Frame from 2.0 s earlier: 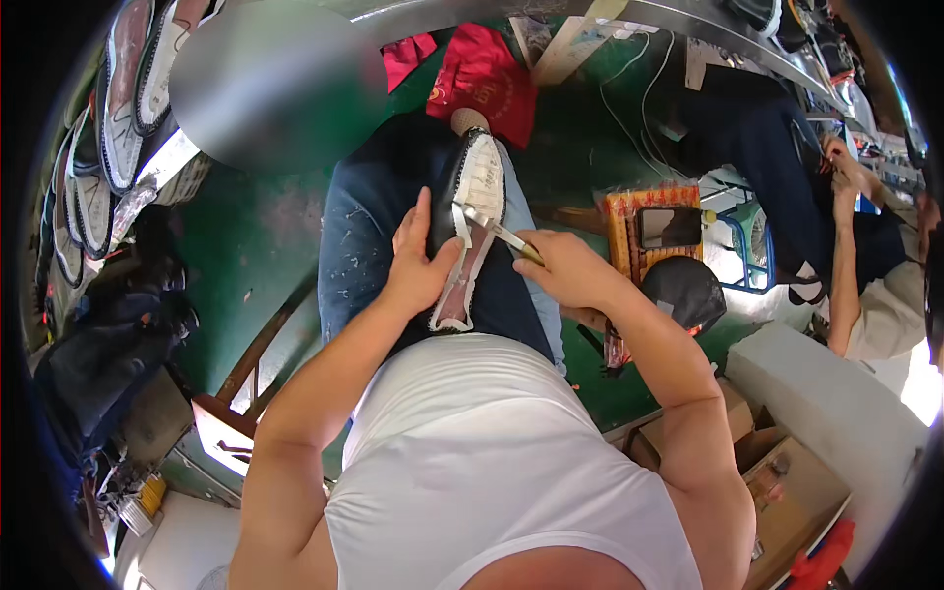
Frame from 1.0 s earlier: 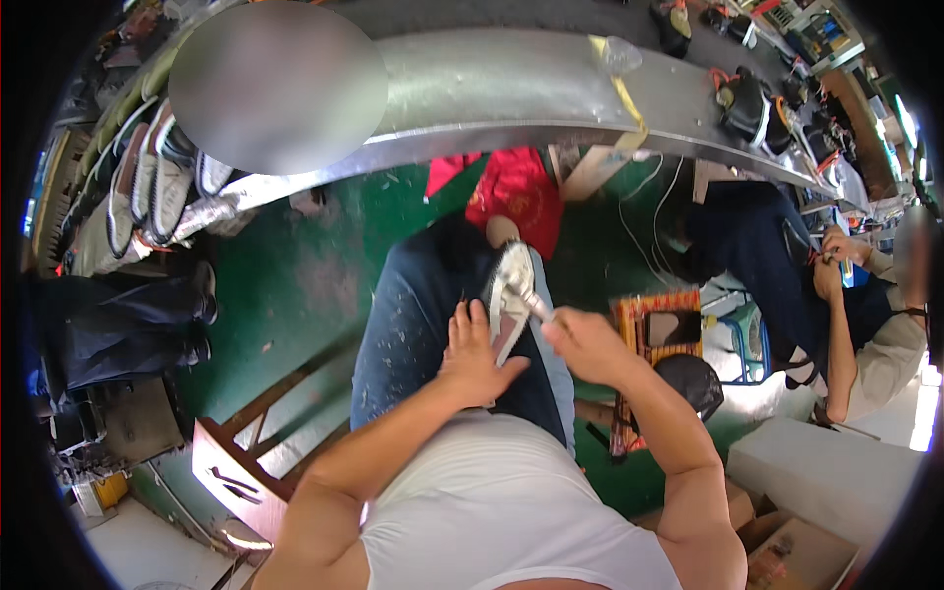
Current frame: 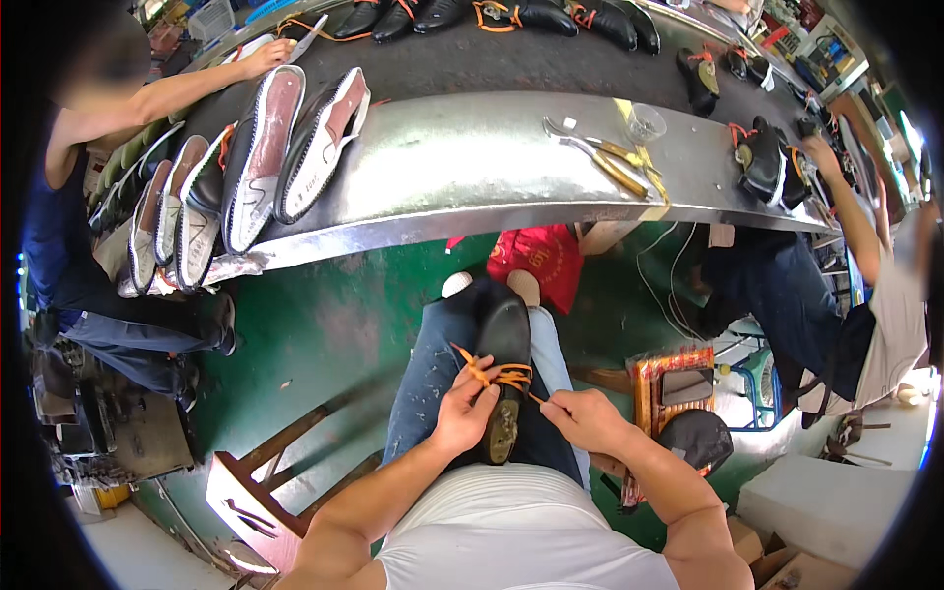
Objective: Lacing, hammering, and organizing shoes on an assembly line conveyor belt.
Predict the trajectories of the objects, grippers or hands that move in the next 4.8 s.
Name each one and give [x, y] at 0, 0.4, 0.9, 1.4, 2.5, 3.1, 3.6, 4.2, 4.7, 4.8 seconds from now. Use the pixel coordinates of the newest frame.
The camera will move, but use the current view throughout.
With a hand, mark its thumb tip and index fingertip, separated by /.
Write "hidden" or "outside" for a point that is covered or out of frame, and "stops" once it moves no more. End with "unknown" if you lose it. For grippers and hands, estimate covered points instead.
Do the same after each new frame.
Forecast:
black shoe with orange laces: [504, 372] [503, 358] [499, 361] [501, 366] [509, 368] [511, 379] [512, 384] [509, 369] [563, 330] [613, 243]
left hand: [485, 387]/[493, 371] [541, 381]/[541, 385] [506, 386]/[525, 370] [469, 380]/[466, 401] [520, 382]/[534, 360] [519, 367]/[537, 362] [538, 364]/[533, 361] [501, 406]/[497, 397] [379, 391]/[370, 368] [386, 335]/[377, 299]
right hand: [544, 409]/[557, 414] [508, 359]/[534, 354] [532, 367]/[516, 369] [570, 381]/[563, 382] [525, 383]/[529, 390] [534, 375]/[533, 384] [542, 373]/[538, 380] [493, 436]/[542, 369] [633, 382]/[596, 314] [668, 287]/[661, 234]

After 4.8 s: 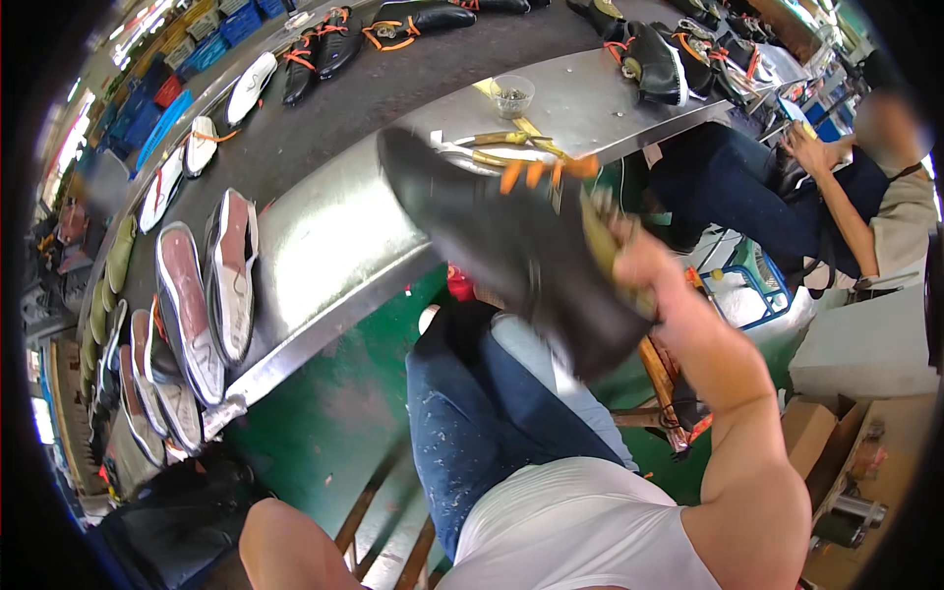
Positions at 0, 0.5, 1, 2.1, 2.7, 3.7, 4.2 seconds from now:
lasting pliers with yellow handles: [487, 149] [487, 149] [487, 149] [487, 149] [487, 149] [540, 389] [525, 446]
black shoe with orange laces: [516, 251] [512, 12] [531, 23] [531, 25] [533, 25] [533, 25] hidden
black shoe with red laces and white underside: [299, 66] [299, 66] [286, 67] [296, 79] [356, 197] stops
black shoe with red laces and white underside: [252, 87] [252, 87] [252, 87] [255, 84] [275, 205] [288, 245] [288, 245]
black shoe with pink and white insole: [189, 313] [189, 313] [189, 313] [189, 313] [189, 313] [443, 438] [492, 439]
left hand: [316, 481]/[291, 462] [297, 99]/[271, 88] [275, 77]/[261, 87] [291, 80]/[266, 106] [342, 284]/[304, 259] [427, 432]/[381, 366] [472, 426]/[458, 380]
right hand: [594, 265]/[566, 211] [511, 5]/[516, 14] [518, 59]/[553, 20] [529, 48]/[548, 26] [499, 197]/[492, 152] [552, 413]/[544, 396] [555, 460]/[541, 462]

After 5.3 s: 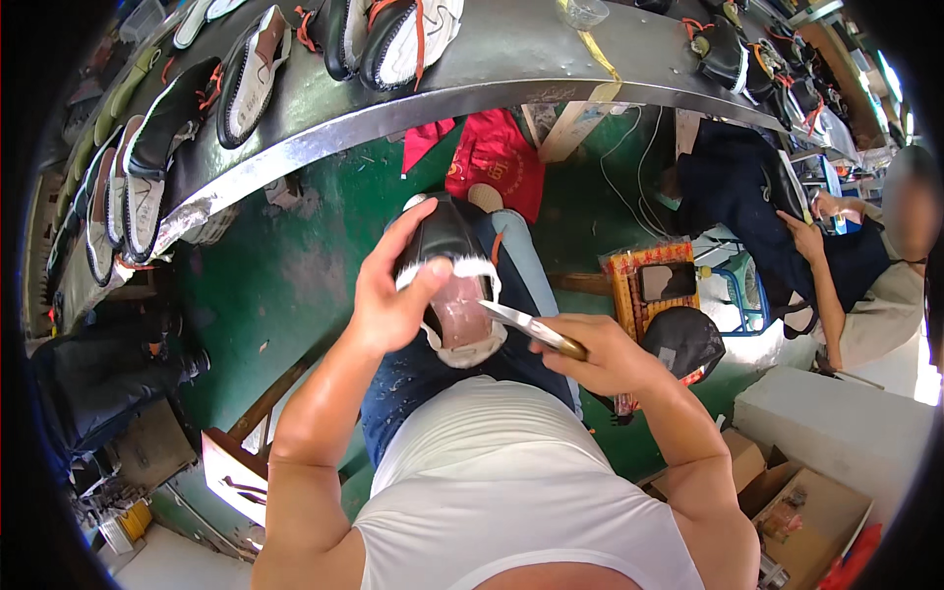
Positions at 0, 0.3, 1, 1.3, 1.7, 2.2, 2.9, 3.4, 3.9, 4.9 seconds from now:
lasting pliers with yellow handles: [531, 327] [568, 323] [503, 203] [525, 193] [547, 198] [510, 246] [510, 312] [506, 296] [503, 223] [566, 289]
black shoe with pink and white insole: [457, 288] [490, 358] [473, 280] [421, 264] [423, 295] [474, 290] [500, 289] [489, 282] [482, 277] [448, 264]
left hand: [450, 265]/[431, 205] [510, 409]/[484, 335] [480, 341]/[432, 265] [374, 248]/[448, 243] [387, 266]/[444, 254] [443, 277]/[446, 282] [471, 322]/[458, 281] [461, 290]/[450, 267] [479, 302]/[477, 258] [436, 300]/[486, 194]
right hand: [551, 353]/[543, 323] [510, 368]/[525, 314] [488, 256]/[492, 233] [493, 247]/[491, 217] [503, 221]/[505, 214] [487, 290]/[514, 265] [550, 318]/[541, 296] [540, 314]/[542, 293] [513, 256]/[527, 256] [572, 300]/[558, 309]

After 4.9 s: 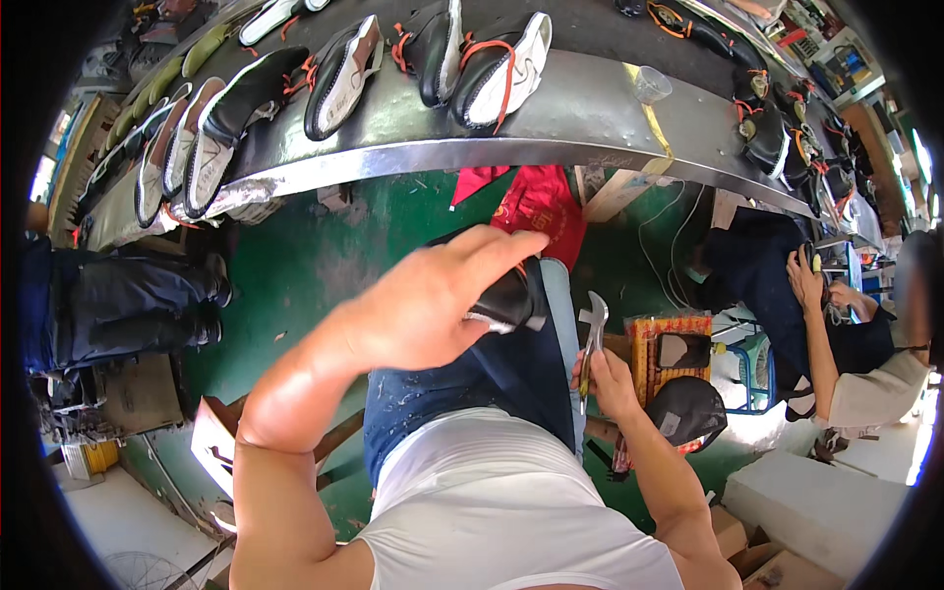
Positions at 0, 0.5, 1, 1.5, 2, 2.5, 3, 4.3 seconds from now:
lasting pliers with yellow handles: [592, 339] [554, 351] [528, 339] [536, 317] [527, 277] [535, 305] [574, 342] [560, 336]
black shoe with pink and white insole: [501, 292] [505, 318] [510, 328] [507, 321] [510, 325] [509, 326] [508, 314] [554, 103]
black shoe with pink and white insole: [344, 77] [344, 77] [344, 77] [344, 77] [344, 77] [344, 77] [344, 77] [307, 122]
left hand: [481, 323]/[547, 238] [492, 341]/[484, 322] [481, 315]/[484, 301] [497, 318]/[479, 286] [501, 318]/[505, 286] [503, 366]/[475, 301] [511, 273]/[508, 266] [288, 51]/[321, 55]
right hand: [593, 352]/[578, 358] [564, 388]/[561, 367] [550, 368]/[562, 358] [545, 340]/[552, 329] [540, 300]/[548, 317] [542, 330]/[550, 346] [579, 349]/[562, 361] [556, 362]/[554, 356]

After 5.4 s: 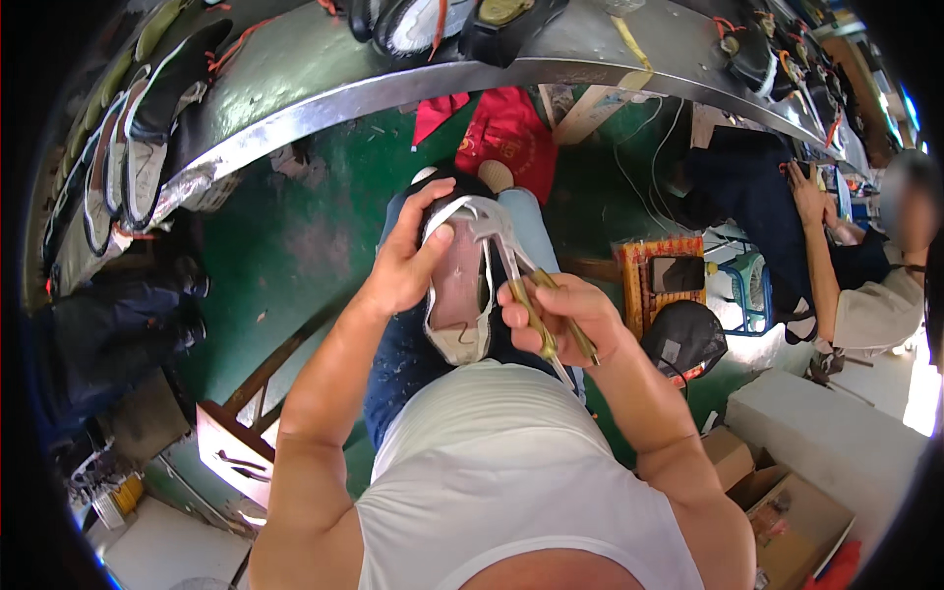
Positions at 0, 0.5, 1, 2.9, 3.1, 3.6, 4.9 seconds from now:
lasting pliers with yellow handles: [519, 273] [497, 251] [516, 267] [540, 248] [506, 232] [523, 218] [518, 275]
black shoe with pink and white insole: [459, 273] [458, 274] [457, 274] [493, 269] [494, 269] [483, 262] [491, 276]
left hand: [446, 223]/[449, 184] [443, 226]/[449, 192] [445, 213]/[450, 187] [486, 278]/[483, 233] [489, 292]/[486, 244] [486, 337]/[447, 270] [455, 266]/[454, 248]
right hand: [529, 295]/[501, 299] [504, 289]/[506, 294] [534, 306]/[541, 302] [556, 276]/[567, 278] [521, 254]/[536, 254] [527, 233]/[530, 251] [553, 302]/[562, 291]

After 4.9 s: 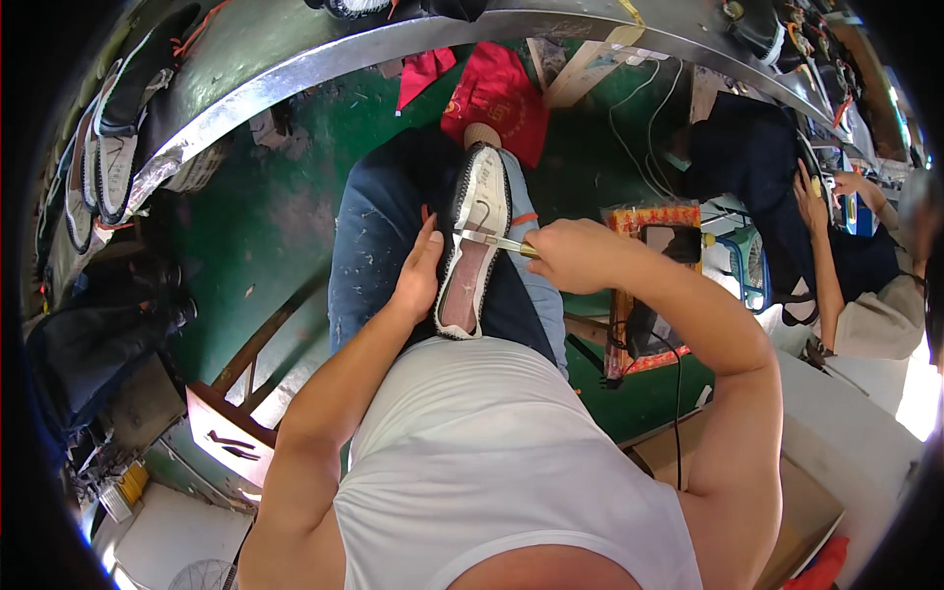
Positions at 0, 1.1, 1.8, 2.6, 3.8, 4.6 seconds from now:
lasting pliers with yellow handles: [499, 242] [500, 197] [539, 245] [515, 232] [488, 187] [525, 265]
black shoe with pink and white insole: [472, 242] [481, 240] [412, 254] [231, 23] [247, 6] [247, 6]
black shoe with red laces and white insole: [133, 106] [133, 106] [133, 106] [133, 106] [254, 172] [473, 253]
left hand: [433, 232]/[433, 212] [476, 264]/[486, 218] [373, 303]/[395, 248] [207, 58]/[179, 38] [119, 272]/[139, 234] [470, 220]/[475, 157]
right hand: [536, 271]/[546, 260] [514, 207]/[525, 233] [550, 260]/[543, 277] [530, 239]/[523, 266] [516, 171]/[475, 217] [523, 303]/[511, 292]

